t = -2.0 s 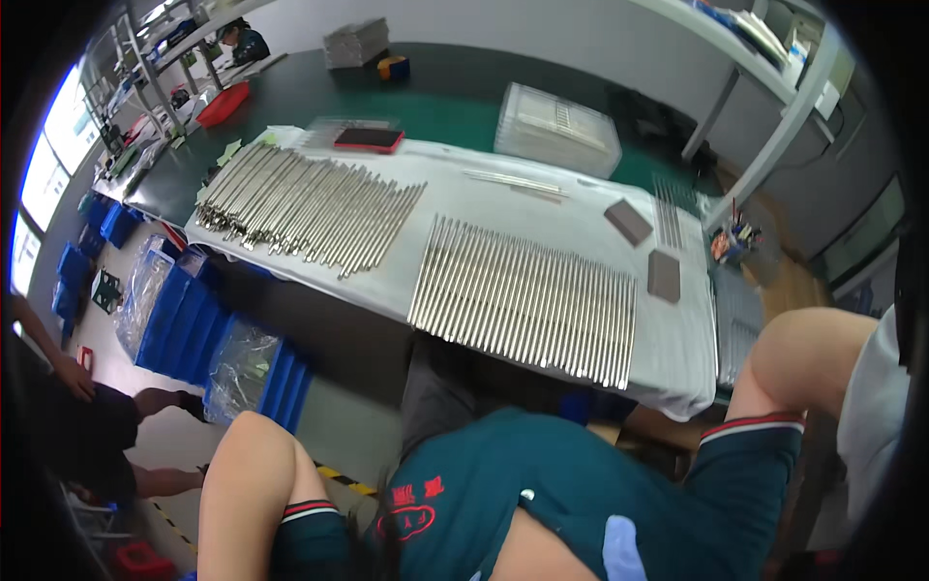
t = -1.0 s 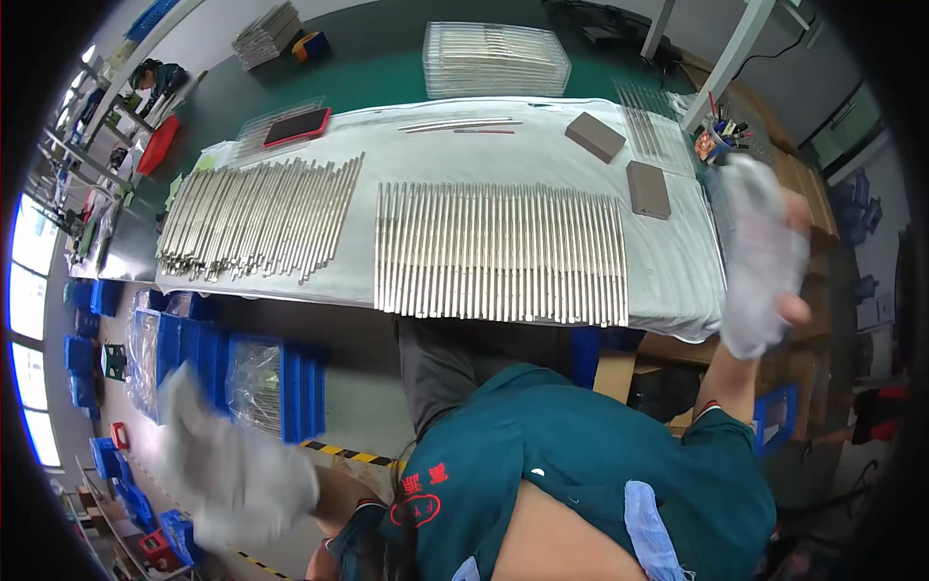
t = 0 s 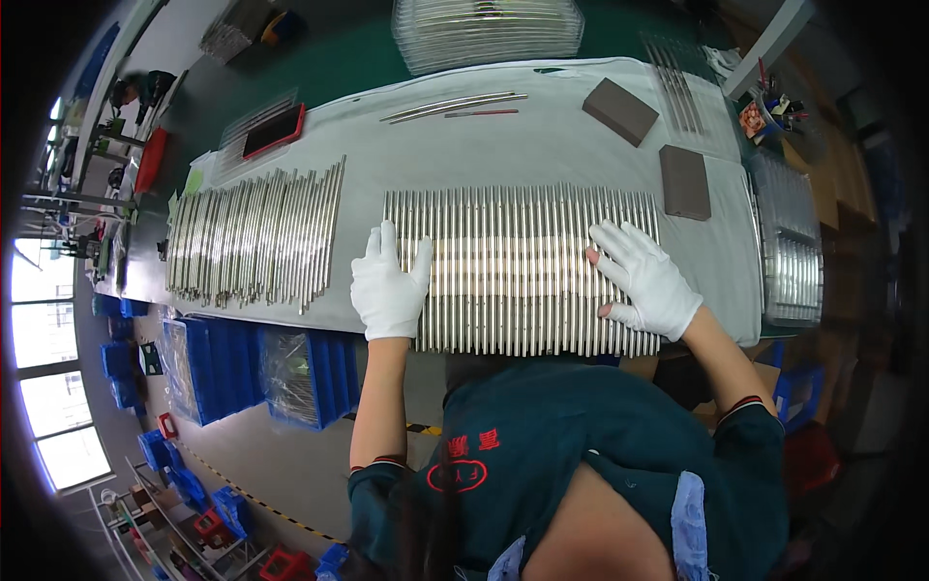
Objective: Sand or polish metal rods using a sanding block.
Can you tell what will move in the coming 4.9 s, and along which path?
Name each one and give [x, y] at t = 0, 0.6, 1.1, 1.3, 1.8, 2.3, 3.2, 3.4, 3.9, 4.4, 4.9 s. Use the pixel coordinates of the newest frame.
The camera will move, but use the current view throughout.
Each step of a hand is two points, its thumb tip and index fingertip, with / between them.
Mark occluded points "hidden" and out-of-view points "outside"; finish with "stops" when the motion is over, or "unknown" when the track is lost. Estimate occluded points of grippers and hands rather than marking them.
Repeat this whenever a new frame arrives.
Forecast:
dark brown sanding block: [685, 183] [685, 183] [685, 183] [677, 171] [615, 229] [595, 254] [621, 236] [617, 234] [584, 249] [574, 251] [684, 225]
left hand: [424, 246]/[383, 225] outside/[434, 578] [419, 337]/[430, 306] [558, 350]/[552, 299] [555, 343]/[574, 292] [569, 351]/[578, 306] [575, 358]/[581, 311] [577, 359]/[581, 313] [579, 358]/[577, 317] [578, 358]/[578, 314] [573, 363]/[578, 303]
right hand: [598, 311]/[591, 248] [570, 183]/[567, 173] [603, 200]/[609, 158] [660, 187]/[695, 154] [612, 273]/[639, 203] [625, 247]/[647, 212] [631, 270]/[646, 211] [635, 262]/[638, 200] [610, 264]/[587, 228] [601, 268]/[578, 233] [682, 260]/[711, 214]

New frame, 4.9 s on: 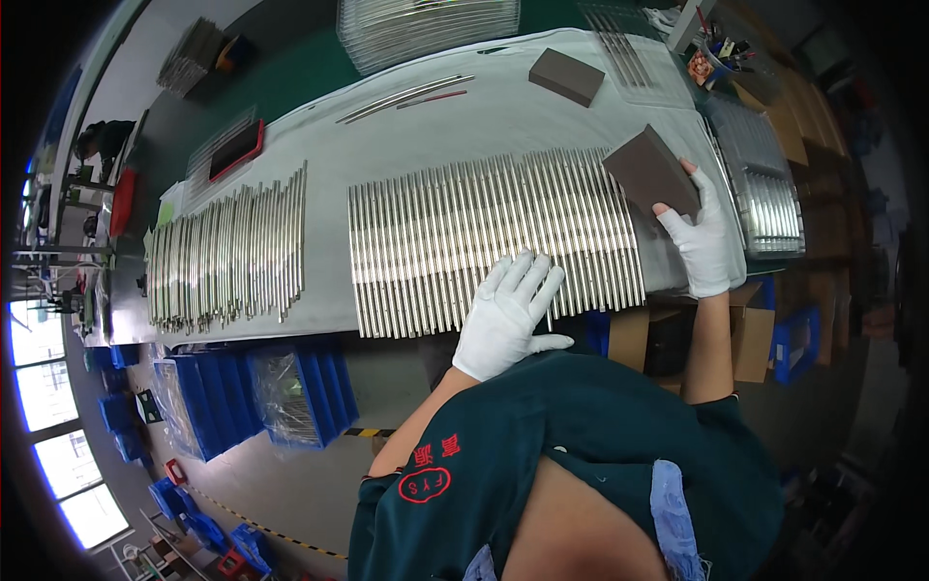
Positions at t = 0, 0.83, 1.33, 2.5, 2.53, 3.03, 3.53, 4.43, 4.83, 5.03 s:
dark brown sanding block: [650, 173] [646, 176] [632, 193] [639, 181] [649, 174] [705, 161] [695, 173] [623, 200] [640, 191] [684, 164]
left hand: [563, 330]/[556, 268] [564, 318]/[565, 263] [567, 311]/[578, 265] [585, 328]/[590, 286] [586, 330]/[590, 284] [583, 316]/[579, 264] [593, 308]/[606, 251] [608, 314]/[605, 267] [604, 315]/[607, 262] [610, 322]/[607, 260]
right hand: [655, 209]/[676, 160] [651, 206]/[687, 157] [640, 220]/[654, 177] [654, 209]/[661, 161] [661, 205]/[672, 159] [706, 188]/[722, 163] [697, 197]/[713, 172] [632, 215]/[615, 174] [653, 215]/[649, 168] [689, 191]/[695, 156]

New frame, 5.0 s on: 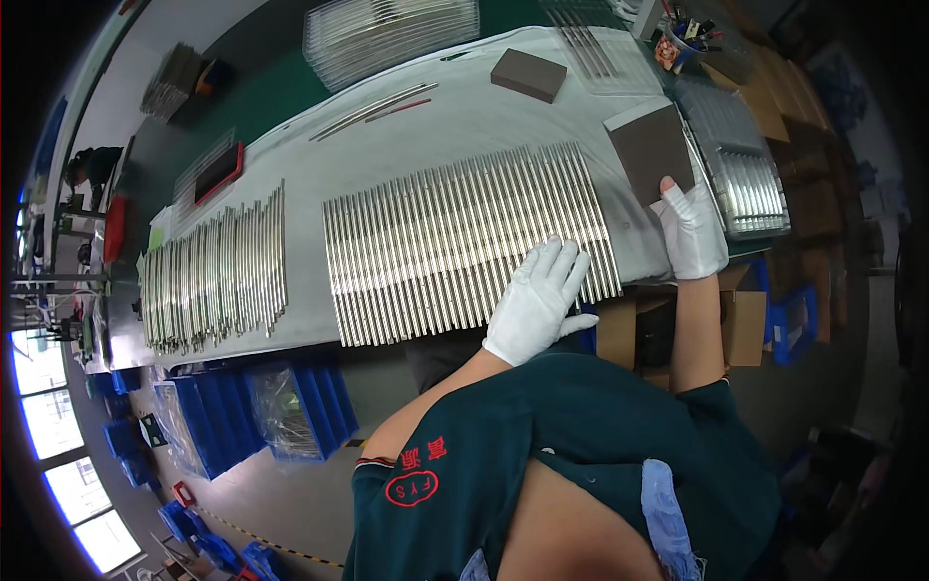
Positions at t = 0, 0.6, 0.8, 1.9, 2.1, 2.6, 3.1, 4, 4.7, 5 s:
dark brown sanding block: [650, 150] [599, 151] [555, 120] [413, 132] [416, 141] [402, 140] [432, 134] [508, 203] [495, 208] [487, 213]
left hand: [590, 316]/[581, 254] [585, 310]/[581, 261] [564, 323]/[566, 292] [449, 356]/[448, 338] [429, 366]/[425, 347] [296, 270]/[300, 245] [377, 258]/[356, 235] [499, 331]/[486, 288] stops
right hand: [659, 176]/[663, 140] [621, 170]/[606, 155] [593, 125]/[568, 113] [432, 121]/[425, 124] [430, 127]/[424, 133] [413, 134]/[409, 133] [448, 143]/[442, 108] [531, 225]/[509, 176] [516, 219]/[481, 184] [519, 223]/[482, 189]

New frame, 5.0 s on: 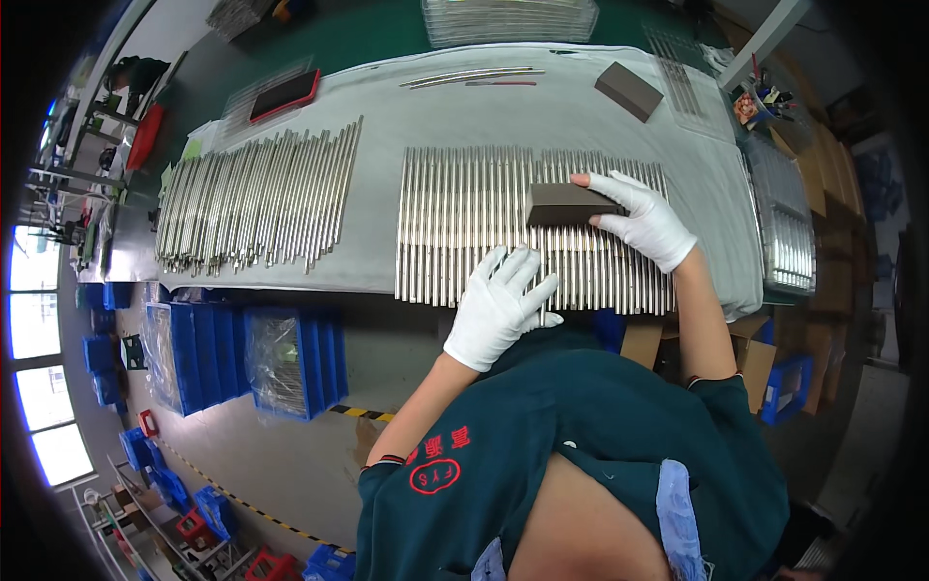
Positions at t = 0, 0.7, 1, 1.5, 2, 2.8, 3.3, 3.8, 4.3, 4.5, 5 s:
dark brown sanding block: [570, 205] [544, 207] [618, 201] [577, 203] [627, 191] [626, 200] [583, 202] [556, 204] [552, 211] [580, 202] [663, 180]
right hand: [596, 222]/[573, 181] [579, 221]/[556, 180] [634, 223]/[624, 172] [587, 219]/[570, 172] [640, 224]/[638, 170] [641, 224]/[636, 174] [601, 222]/[578, 177] [593, 223]/[570, 179] [584, 225]/[560, 184] [600, 221]/[578, 176] [675, 213]/[692, 166]

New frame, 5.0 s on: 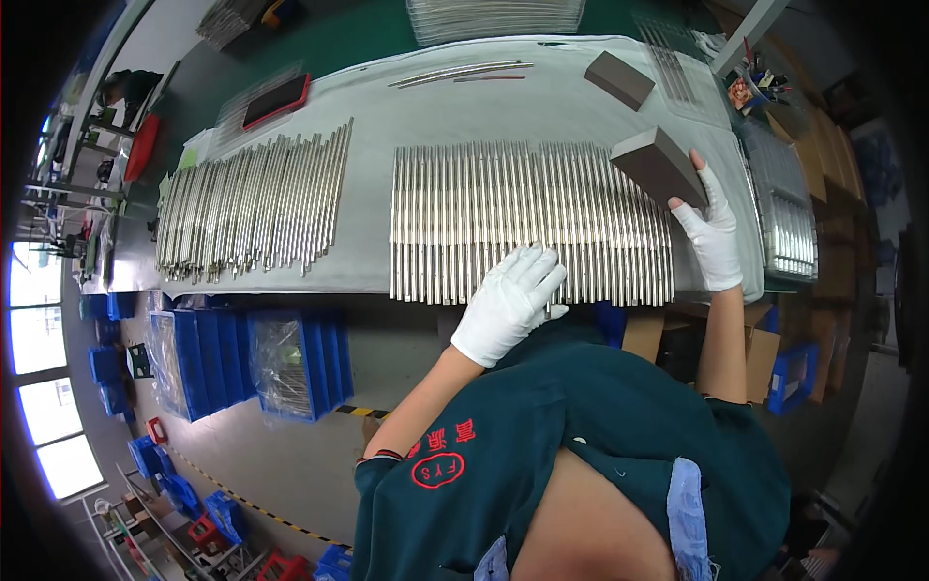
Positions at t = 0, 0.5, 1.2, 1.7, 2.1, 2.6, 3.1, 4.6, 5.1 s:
dark brown sanding block: [658, 168] [727, 172] [689, 180] [726, 188] [719, 192] [702, 179] [689, 201] [718, 189] [723, 190]
left hand: [560, 319]/[563, 269] [562, 311]/[556, 252] [637, 313]/[645, 251] [654, 317]/[666, 257] [648, 300]/[665, 249] [652, 308]/[664, 260] [656, 316]/[664, 281] [662, 314]/[670, 261] [666, 305]/[673, 268]
right hand: [671, 201]/[687, 153] [722, 198]/[749, 170] [685, 203]/[697, 180] [717, 210]/[732, 193] [713, 213]/[729, 194] [711, 207]/[726, 165] [701, 224]/[699, 180] [719, 209]/[732, 188] [725, 212]/[738, 188]

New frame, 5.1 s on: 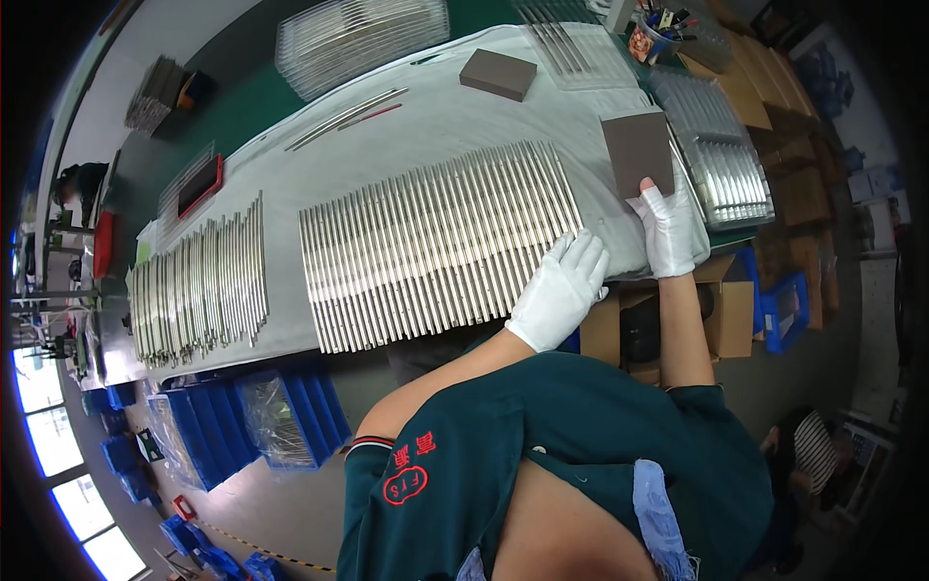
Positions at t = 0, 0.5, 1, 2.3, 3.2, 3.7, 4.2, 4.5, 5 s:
dark brown sanding block: [639, 154] [580, 198] [608, 191] [620, 160] [618, 183] [595, 148] [608, 144] [580, 170] [422, 211]
left hand: [603, 292]/[601, 252] [601, 307]/[598, 286] [600, 309]/[597, 286] [583, 285]/[590, 244] [598, 303]/[593, 275] [608, 309]/[604, 262] [591, 295]/[590, 273] [405, 274]/[382, 253] [365, 289]/[325, 275]
right hand: [644, 177]/[657, 146] [612, 211]/[585, 171] [625, 205]/[601, 163] [628, 185]/[648, 144] [630, 203]/[617, 160] [618, 172]/[607, 145] [621, 170]/[613, 142] [605, 191]/[608, 139] [464, 220]/[426, 185]

